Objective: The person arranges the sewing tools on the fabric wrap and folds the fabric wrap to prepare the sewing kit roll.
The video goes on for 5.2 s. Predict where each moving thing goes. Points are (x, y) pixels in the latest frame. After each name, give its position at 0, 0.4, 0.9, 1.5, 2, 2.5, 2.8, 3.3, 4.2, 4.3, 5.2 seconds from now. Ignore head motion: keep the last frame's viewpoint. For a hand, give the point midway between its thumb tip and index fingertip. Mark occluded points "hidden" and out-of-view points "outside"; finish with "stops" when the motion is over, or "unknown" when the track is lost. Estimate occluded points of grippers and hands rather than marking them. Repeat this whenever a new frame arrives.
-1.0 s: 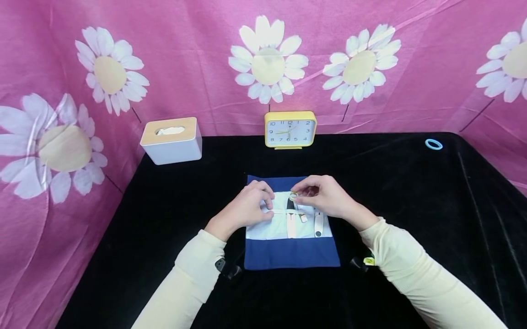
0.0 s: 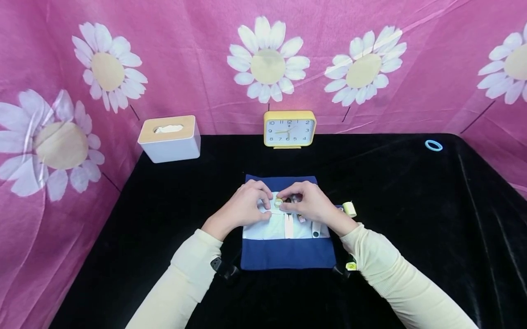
left hand: (274, 215) (274, 215) (274, 215) (275, 214) (274, 215) (275, 215) (275, 215) (274, 215) (256, 214) stops
right hand: (284, 203) (283, 204) (282, 204) (281, 206) (281, 208) (281, 213) (281, 214) (282, 211) (344, 192) (351, 195) (363, 209)

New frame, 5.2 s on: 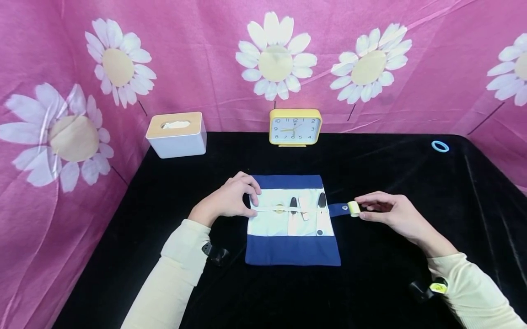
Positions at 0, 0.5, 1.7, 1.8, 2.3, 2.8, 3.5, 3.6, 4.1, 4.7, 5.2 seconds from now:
pale yellow thread spool: (354, 208) (355, 207) (302, 184) (293, 185) (270, 191) (266, 195) (264, 196) stops
right hand: (366, 208) (366, 208) (311, 186) (303, 186) (278, 191) (273, 197) stops

